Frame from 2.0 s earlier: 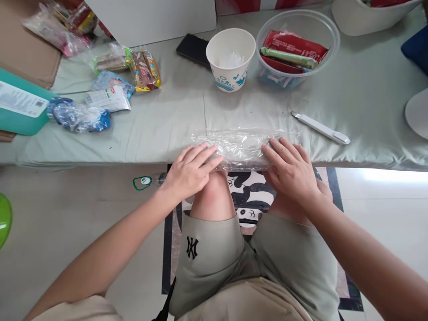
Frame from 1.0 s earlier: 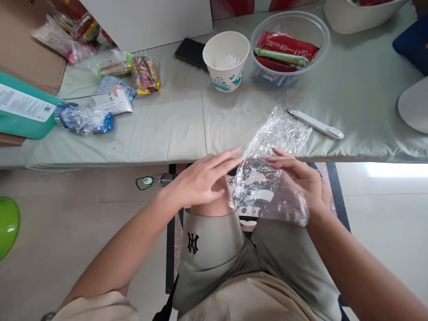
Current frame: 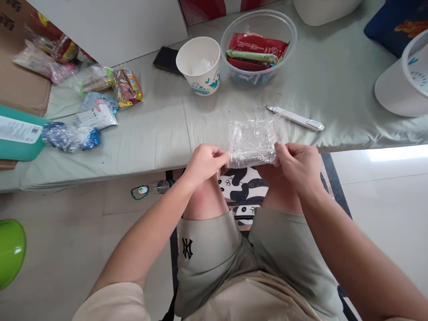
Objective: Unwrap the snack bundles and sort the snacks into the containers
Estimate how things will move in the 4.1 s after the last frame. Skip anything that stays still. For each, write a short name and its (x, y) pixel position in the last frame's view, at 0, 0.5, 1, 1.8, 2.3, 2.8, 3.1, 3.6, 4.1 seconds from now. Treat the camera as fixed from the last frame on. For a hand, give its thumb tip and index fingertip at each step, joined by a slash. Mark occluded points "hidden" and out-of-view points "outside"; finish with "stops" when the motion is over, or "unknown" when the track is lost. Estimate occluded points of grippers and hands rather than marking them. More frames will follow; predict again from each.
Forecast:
clear plastic wrap sheet: (253, 144) (253, 139) (251, 142) (248, 131) (241, 130) (241, 135) (243, 153) (257, 151) (257, 102)
left hand: (229, 155)/(227, 166) (226, 150)/(215, 165) (225, 158)/(234, 158) (219, 127)/(223, 115) (216, 132)/(219, 122) (230, 147)/(231, 151) (217, 158)/(233, 136) (248, 148)/(250, 143) (248, 110)/(242, 119)
right hand: (276, 146)/(277, 165) (280, 147)/(293, 155) (267, 158)/(262, 159) (264, 140)/(270, 115) (243, 149)/(237, 135) (249, 147)/(243, 143) (261, 151)/(254, 153) (261, 152)/(254, 135) (254, 112)/(255, 119)

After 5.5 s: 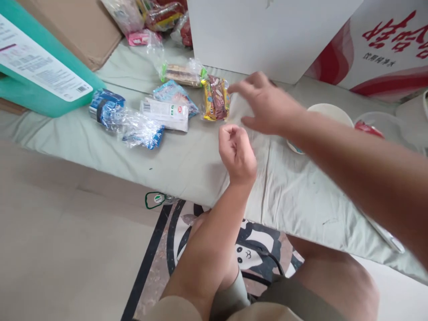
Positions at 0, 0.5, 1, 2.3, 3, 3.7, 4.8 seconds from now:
bundle of red and yellow snack bars: (215, 97) (227, 102) (341, 185) (355, 201) (376, 206) (337, 190) (362, 203)
clear plastic wrap sheet: hidden (222, 101) (356, 189) (359, 195) (378, 204) (338, 184) (360, 195)
white utility knife: (381, 230) (381, 230) (381, 230) (381, 230) (381, 230) (399, 212) (395, 227)
left hand: (236, 124)/(239, 137) (230, 122)/(234, 138) (293, 128)/(305, 126) (349, 202)/(342, 194) (376, 232)/(366, 213) (336, 184)/(332, 179) (357, 211)/(358, 171)
right hand: (246, 122)/(230, 94) (226, 125)/(224, 112) (393, 218)/(360, 194) (369, 219)/(355, 221) (361, 219)/(368, 226) (391, 215)/(384, 207) (383, 222)/(369, 211)

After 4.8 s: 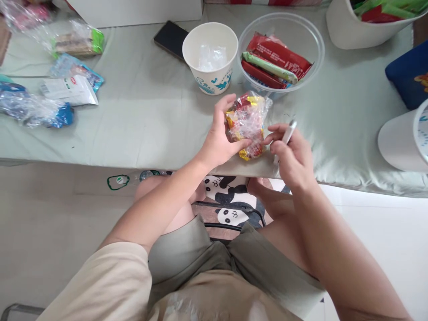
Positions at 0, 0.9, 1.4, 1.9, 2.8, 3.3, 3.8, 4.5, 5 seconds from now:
bundle of red and yellow snack bars: (245, 126) (250, 115) (233, 103) (221, 108) (235, 138) (220, 145) stops
clear plastic wrap sheet: (249, 119) (258, 109) (236, 96) (223, 105) (234, 129) (221, 142) (237, 131) (220, 132) (222, 142)
white utility knife: (285, 142) (262, 148) (257, 152) (282, 137) (306, 133) stops
left hand: (255, 138)/(236, 93) (251, 136)/(250, 122) (239, 120)/(227, 106) (236, 128)/(218, 100) (210, 119)/(213, 114) (164, 136)/(165, 135) (200, 114)/(201, 124) (171, 100)/(175, 111) (186, 105)/(190, 106)
right hand: (270, 140)/(266, 135) (257, 125)/(251, 154) (244, 138)/(248, 159) (278, 139)/(276, 129) (256, 149)/(250, 148) (275, 136)/(276, 138) (250, 161)/(254, 149) (252, 177)/(242, 152) (254, 154)/(246, 154)

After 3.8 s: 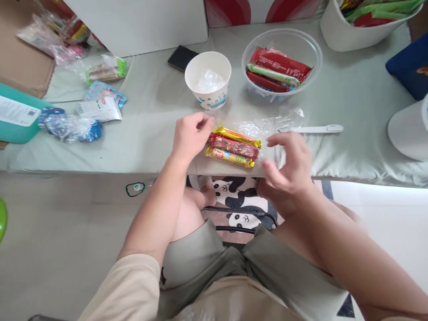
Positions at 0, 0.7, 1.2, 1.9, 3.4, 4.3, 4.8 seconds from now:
bundle of red and yellow snack bars: (233, 147) (233, 147) (233, 147) (226, 147) hidden (273, 47) (282, 50)
clear plastic wrap sheet: (247, 132) (231, 136) (237, 143) (223, 151) (231, 158) (232, 152) (232, 152)
left hand: (212, 120)/(212, 128) (185, 110)/(188, 119) (201, 112)/(204, 113) (198, 161)/(178, 172) (215, 128)/(221, 130) (234, 151)/(235, 143) (234, 152)/(234, 146)
right hand: (262, 158)/(264, 147) (264, 174)/(253, 150) (265, 151)/(257, 152) (229, 159)/(222, 134) unknown

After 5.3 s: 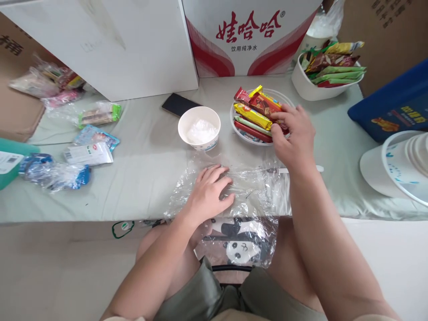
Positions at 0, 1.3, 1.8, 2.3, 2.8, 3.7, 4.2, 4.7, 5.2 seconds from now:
clear plastic wrap sheet: (231, 201) (232, 190) (236, 192) (237, 197) (239, 195) (237, 194) (238, 208) (234, 200) (229, 193)
left hand: (230, 192)/(231, 186) (221, 185)/(212, 159) (216, 182)/(209, 158) (217, 181)/(209, 156) (218, 180)/(209, 154) (214, 177)/(207, 153) (215, 225)/(232, 208) (181, 185)/(184, 188) (181, 175)/(183, 179)
right hand: (273, 126)/(267, 118) (247, 194)/(237, 169) (256, 245)/(239, 223) (271, 251)/(259, 243) (275, 239)/(276, 251) (289, 221)/(278, 227) (302, 205)/(287, 205) (277, 179)/(275, 182) (267, 168)/(269, 172)

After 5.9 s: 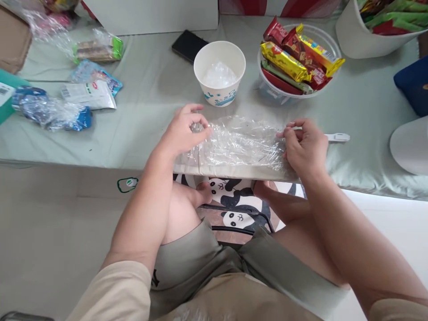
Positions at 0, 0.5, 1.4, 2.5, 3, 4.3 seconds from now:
clear plastic wrap sheet: (239, 144) (238, 145) (234, 142) (235, 158) (239, 154) (239, 159)
left hand: (210, 129)/(208, 130) (208, 100)/(216, 114) (209, 117)/(196, 108) (230, 128)/(218, 113) (237, 125)/(229, 120) (242, 131)/(226, 135)
right hand: (286, 129)/(286, 128) (282, 132)/(281, 133) (282, 134)/(279, 133) (234, 135)/(234, 137) (245, 133)/(239, 144) (239, 134)/(232, 137)

